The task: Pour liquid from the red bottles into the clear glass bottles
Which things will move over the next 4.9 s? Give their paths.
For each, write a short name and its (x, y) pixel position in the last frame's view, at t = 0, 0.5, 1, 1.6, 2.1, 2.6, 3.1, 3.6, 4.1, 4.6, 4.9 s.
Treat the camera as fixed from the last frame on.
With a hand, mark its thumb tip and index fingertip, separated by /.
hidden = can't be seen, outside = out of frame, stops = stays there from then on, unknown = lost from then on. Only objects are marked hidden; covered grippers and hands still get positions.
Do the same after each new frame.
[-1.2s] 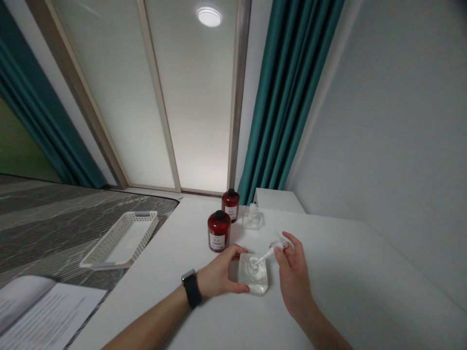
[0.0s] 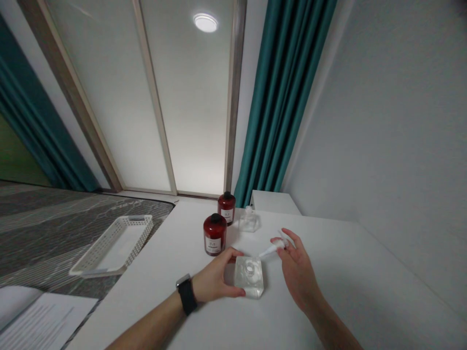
white pump dispenser top: (276, 247) (284, 237) stops
clear square glass bottle: (249, 276) (249, 275) (249, 275) (248, 275) (248, 275) (249, 275) (249, 273) (250, 252) (250, 241) stops
red bottle with white label: (215, 235) (215, 235) (215, 235) (215, 235) (215, 235) (215, 235) (216, 234) (217, 237) (218, 237) (189, 223) (204, 232)
black bottle cap: (215, 218) (215, 218) (215, 218) (215, 218) (215, 218) (215, 218) (218, 218) (220, 222) (221, 222) (182, 202) (204, 212)
left hand: (244, 297)/(244, 260) (243, 295)/(244, 259) (242, 292)/(244, 259) (242, 292)/(244, 259) (241, 287)/(242, 252) (208, 239)/(205, 232) (223, 241)/(216, 222) (223, 247)/(215, 223) (223, 248)/(217, 225) (196, 222)/(187, 216) (210, 237)/(203, 219)
right hand: (277, 245)/(281, 230) (284, 240)/(288, 225) (282, 242)/(285, 223) (285, 242)/(292, 222) (280, 245)/(280, 229) (254, 297)/(252, 244) (255, 292)/(248, 251) (251, 265)/(251, 232) (250, 251)/(252, 224) (260, 253)/(250, 245) (230, 300)/(218, 269)

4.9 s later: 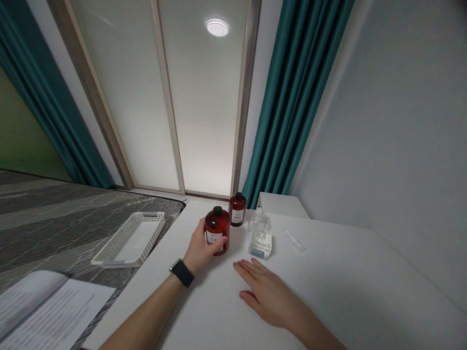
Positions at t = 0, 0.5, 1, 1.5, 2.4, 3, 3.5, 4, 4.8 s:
red bottle with white label: (217, 230) (231, 240) (239, 248) (242, 254) (243, 254) stops
black bottle cap: (217, 211) (236, 227) (252, 245) (261, 252) (263, 253) (264, 255) (263, 253) (266, 256) (266, 256)
left hand: (223, 236)/(216, 217) (236, 254)/(231, 225) (240, 263)/(239, 233) (244, 270)/(245, 239) (246, 272)/(246, 240) (246, 273)/(247, 241) (247, 272)/(247, 240) (248, 276)/(248, 242) (250, 279)/(249, 242)
right hand: (242, 297)/(230, 267) (278, 242)/(265, 233) (264, 250)/(266, 226) (262, 256)/(258, 238) (270, 260)/(264, 239) (267, 260)/(262, 241) (267, 260)/(266, 241) (267, 261)/(267, 239) (266, 260)/(269, 237)

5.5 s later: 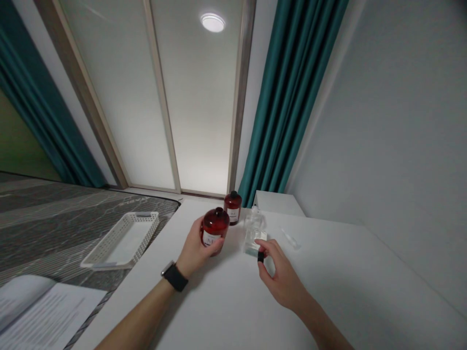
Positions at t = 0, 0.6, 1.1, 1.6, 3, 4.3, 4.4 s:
clear square glass bottle: (255, 242) (255, 242) (255, 242) (255, 242) (260, 248) stops
red bottle with white label: (215, 229) (207, 229) (221, 241) (223, 239) (225, 240) (225, 244) (225, 243)
black bottle cap: (261, 257) (279, 268) (283, 264) (278, 263) hidden hidden hidden
left hand: (221, 237)/(212, 216) (213, 230)/(206, 217) (227, 249)/(223, 225) (229, 251)/(223, 224) (227, 259)/(225, 226) (228, 259)/(229, 230) (229, 259)/(229, 231)
right hand: (263, 264)/(254, 244) (282, 273)/(271, 262) (282, 267)/(275, 255) (277, 265)/(276, 256) (253, 261)/(258, 237) (255, 265)/(260, 237) (256, 264)/(259, 236)

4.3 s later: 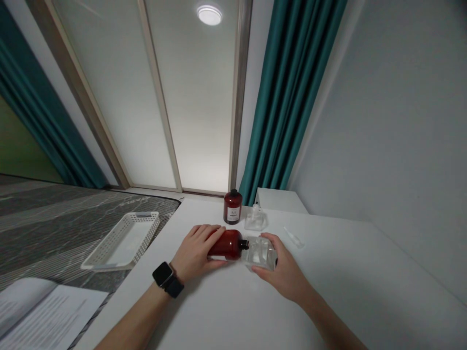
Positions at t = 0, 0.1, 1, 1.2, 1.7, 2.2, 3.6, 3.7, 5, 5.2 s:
left hand: (228, 260)/(228, 230) (228, 260)/(229, 231) (231, 265)/(229, 231) (232, 266)/(229, 233) stops
right hand: (256, 266)/(261, 236) (257, 265)/(260, 235) (257, 264)/(261, 226) (258, 264)/(260, 226) (259, 264)/(258, 225) (259, 267)/(257, 226) (259, 264)/(255, 222) stops

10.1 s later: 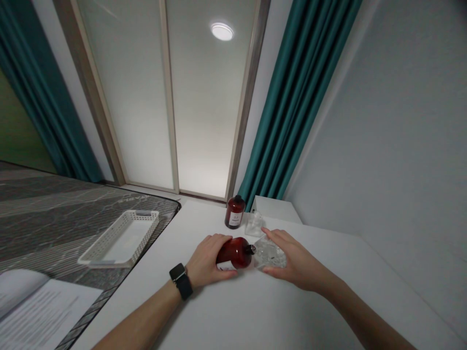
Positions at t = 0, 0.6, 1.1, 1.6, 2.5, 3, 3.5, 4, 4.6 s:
left hand: (235, 274)/(234, 240) (236, 275)/(235, 242) (236, 276)/(234, 243) (237, 277)/(235, 244) (238, 278)/(236, 245) (237, 279)/(236, 247) (238, 280)/(237, 248) stops

